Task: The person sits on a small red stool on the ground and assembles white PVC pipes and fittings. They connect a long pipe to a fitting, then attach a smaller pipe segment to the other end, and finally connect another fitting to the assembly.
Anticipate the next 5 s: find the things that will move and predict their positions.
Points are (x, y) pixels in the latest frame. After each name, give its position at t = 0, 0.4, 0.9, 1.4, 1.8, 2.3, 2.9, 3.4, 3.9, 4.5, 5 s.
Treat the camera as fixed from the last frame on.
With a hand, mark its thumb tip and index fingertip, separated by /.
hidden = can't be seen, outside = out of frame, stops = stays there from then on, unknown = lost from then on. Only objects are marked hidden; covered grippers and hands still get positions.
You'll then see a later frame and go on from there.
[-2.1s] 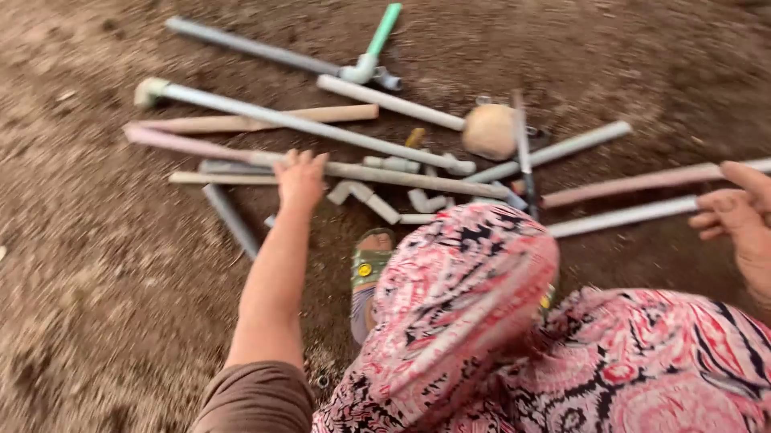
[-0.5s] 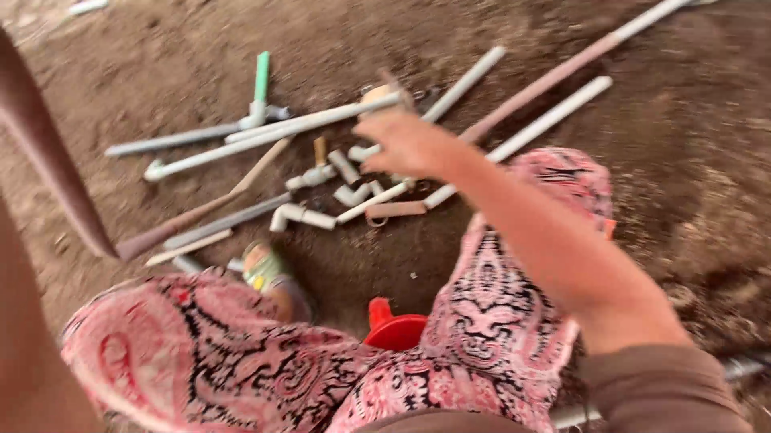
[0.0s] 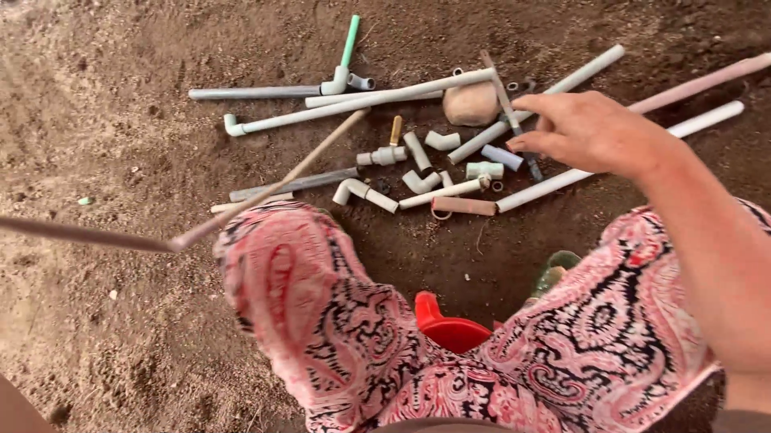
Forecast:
rusty blade with dark handle: (510, 114) (510, 114) (510, 114) (510, 114) (521, 90) (596, 224) (616, 198) stops
small dark grey scrap: (526, 91) (526, 91) (526, 91) (526, 91) (526, 91) (526, 91) (526, 91) (526, 91) (526, 91) (501, 158) (474, 231)
right hand: (509, 145)/(510, 104) (539, 141)/(540, 110) (566, 130)/(566, 101) (570, 119)/(551, 94) (568, 124)/(576, 125) (581, 126)/(567, 101) (596, 121)/(573, 95) (593, 114)/(574, 94) (595, 121)/(579, 88) (600, 119)/(583, 90) (612, 100)/(591, 80)

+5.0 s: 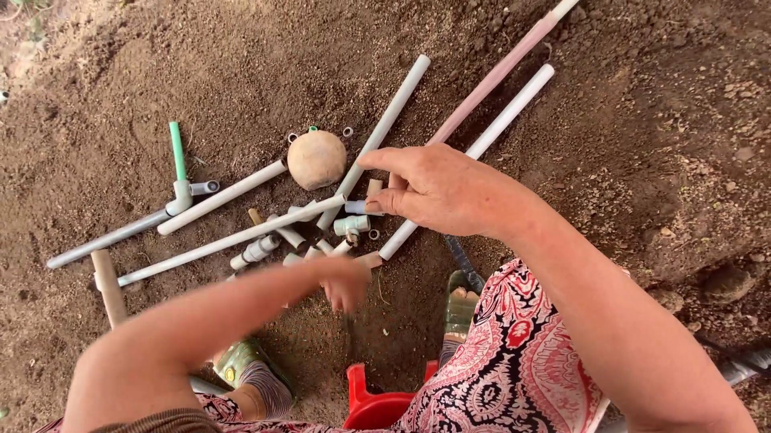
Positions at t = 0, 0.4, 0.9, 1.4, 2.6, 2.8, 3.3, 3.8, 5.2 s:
long white pipe with elbow: (223, 242) (223, 242) (223, 242) (223, 242) (232, 258) (234, 265) (153, 280) (161, 287) (237, 247)
long warped pink and white pipe: (500, 72) (500, 72) (500, 72) (500, 72) (506, 1) outside (492, 3) outside outside
left hand: (366, 330)/(365, 326) (311, 61)/(308, 70) (383, 204)/(371, 199) (390, 189)/(361, 183) (331, 222)/(320, 205) (342, 220)/(327, 221) (201, 141)/(245, 154) (226, 196)/(226, 222) (286, 180)/(301, 199)
right hand: (365, 196)/(352, 165) (368, 192)/(362, 155) (387, 180)/(382, 135) (389, 192)/(381, 153) (442, 48)/(460, 53) (438, 69)/(454, 58) (422, 57)/(433, 54) (434, 59)/(446, 56) (408, 60)/(419, 81)

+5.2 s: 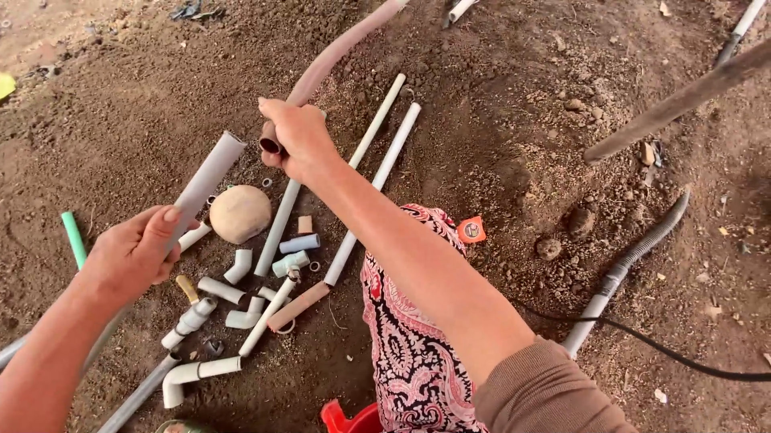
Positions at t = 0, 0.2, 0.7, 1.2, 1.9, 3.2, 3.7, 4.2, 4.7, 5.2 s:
long white pipe with elbow: (139, 265) (137, 254) (88, 296) (67, 310) (22, 334) (73, 350) (128, 420) (177, 405) stops
long warped pink and white pipe: (331, 58) (320, 61) (305, 74) (304, 74) (296, 83) hidden hidden hidden (274, 105) (310, 94)
straight light grey pipe: (287, 204) (287, 204) (287, 204) (287, 204) (287, 204) (287, 204) (287, 204) (287, 204) (271, 197) (189, 158)
left hand: (177, 210)/(197, 230) (176, 217)/(185, 245) (190, 216)/(208, 225) (192, 221)/(203, 217) (187, 216)/(199, 223) (205, 234)/(216, 247) (251, 306)/(254, 310) (263, 288)/(256, 283) (268, 285)/(257, 279) (124, 217)/(126, 214)
right hand: (257, 106)/(268, 118) (259, 98)/(277, 110) (248, 105)/(256, 113) (244, 95)/(255, 107) (241, 91)/(251, 115) unknown

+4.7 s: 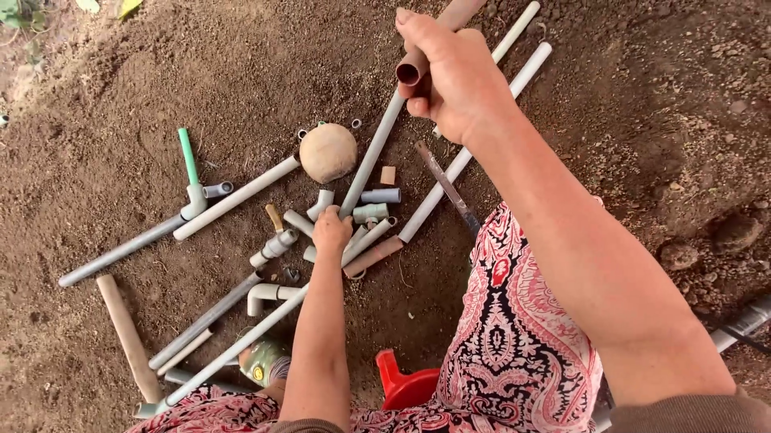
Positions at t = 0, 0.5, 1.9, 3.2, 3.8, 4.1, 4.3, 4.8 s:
long warped pink and white pipe: (458, 14) (502, 6) (537, 7) outside outside outside outside outside
straight light grey pipe: (383, 130) (352, 63) (327, 147) (308, 193) (300, 188) stops
left hand: (347, 218)/(337, 209) (251, 119)/(253, 117) (248, 225)/(254, 210) (215, 255)/(233, 253) (207, 248)/(225, 255) (204, 250)/(221, 259) (210, 251)/(221, 267) (222, 251)/(232, 241)
right hand: (396, 25)/(411, 63) (416, 29)/(432, 60) outside/(469, 26) outside/(516, 2) outside outside stops

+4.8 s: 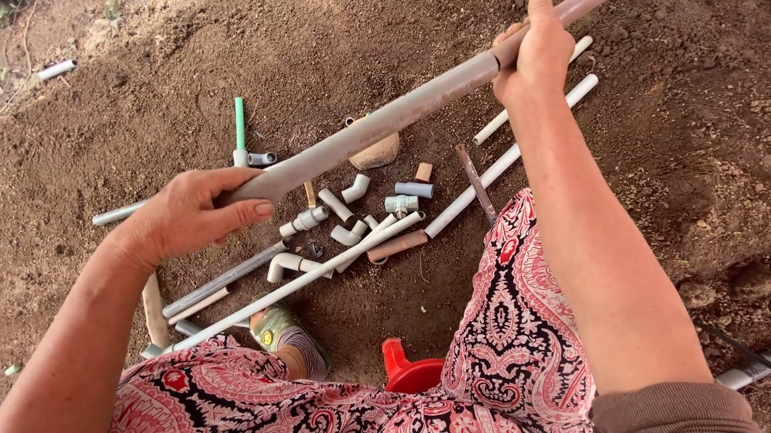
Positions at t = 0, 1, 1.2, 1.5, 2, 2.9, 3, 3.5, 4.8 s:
long warped pink and white pipe: (575, 8) (508, 15) (509, 16) (512, 19) outside outside outside outside outside
straight light grey pipe: (343, 144) (322, 132) (321, 129) (328, 139) (311, 133) (305, 142) (300, 141) (303, 149) (347, 126)
left hand: (264, 212)/(272, 207) (279, 182)/(260, 165) (277, 181)/(257, 154) (281, 193)/(277, 170) (281, 169)/(263, 162) (282, 178)/(268, 172) (278, 177)/(264, 169) (289, 183)/(272, 184) (378, 139)/(363, 109)
right hand: outside/(530, 9) (530, 3)/outside (531, 8)/outside (536, 2)/outside outside outside outside outside/(506, 5) (363, 77)/(359, 112)

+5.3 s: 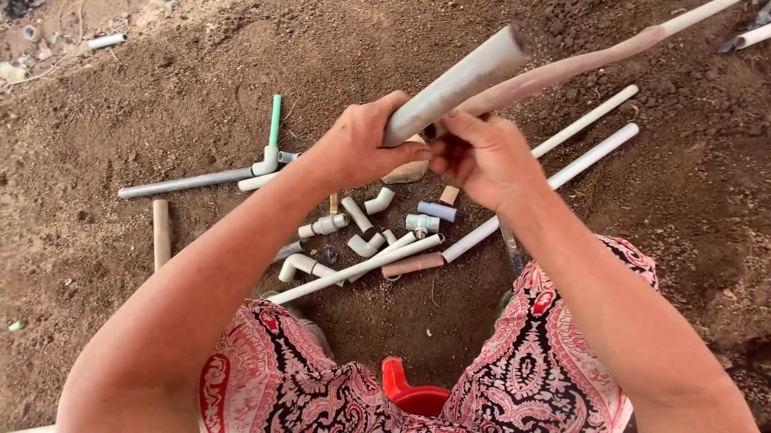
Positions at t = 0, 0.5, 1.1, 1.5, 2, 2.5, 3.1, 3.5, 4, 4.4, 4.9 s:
long warped pink and white pipe: (566, 70) (575, 83) (581, 81) (574, 85) (584, 85) (578, 84) (584, 64) (585, 65) (563, 77) (555, 77) (560, 88)
straight light grey pipe: (392, 130) (311, 181) (299, 181) (293, 183) (287, 188) (304, 196) (324, 206) (327, 201) (307, 194) stops
left hand: (425, 156)/(412, 126) (370, 198)/(350, 186) (380, 196)/(357, 173) (372, 202)/(352, 180) (378, 198)/(355, 177) (380, 211)/(360, 195) (387, 209)/(370, 200) (389, 202)/(372, 196) (376, 202)/(357, 196) (374, 198)/(359, 190) (374, 201)/(354, 196)
right hand: (446, 108)/(442, 121) (469, 110)/(471, 118) (458, 122)/(465, 124) (450, 125)/(454, 125) (449, 134)/(449, 132) (453, 132)/(454, 132) (456, 114)/(464, 118) (458, 120)/(461, 116) (446, 124)/(477, 124) (453, 129)/(449, 97) (450, 138)/(441, 115)

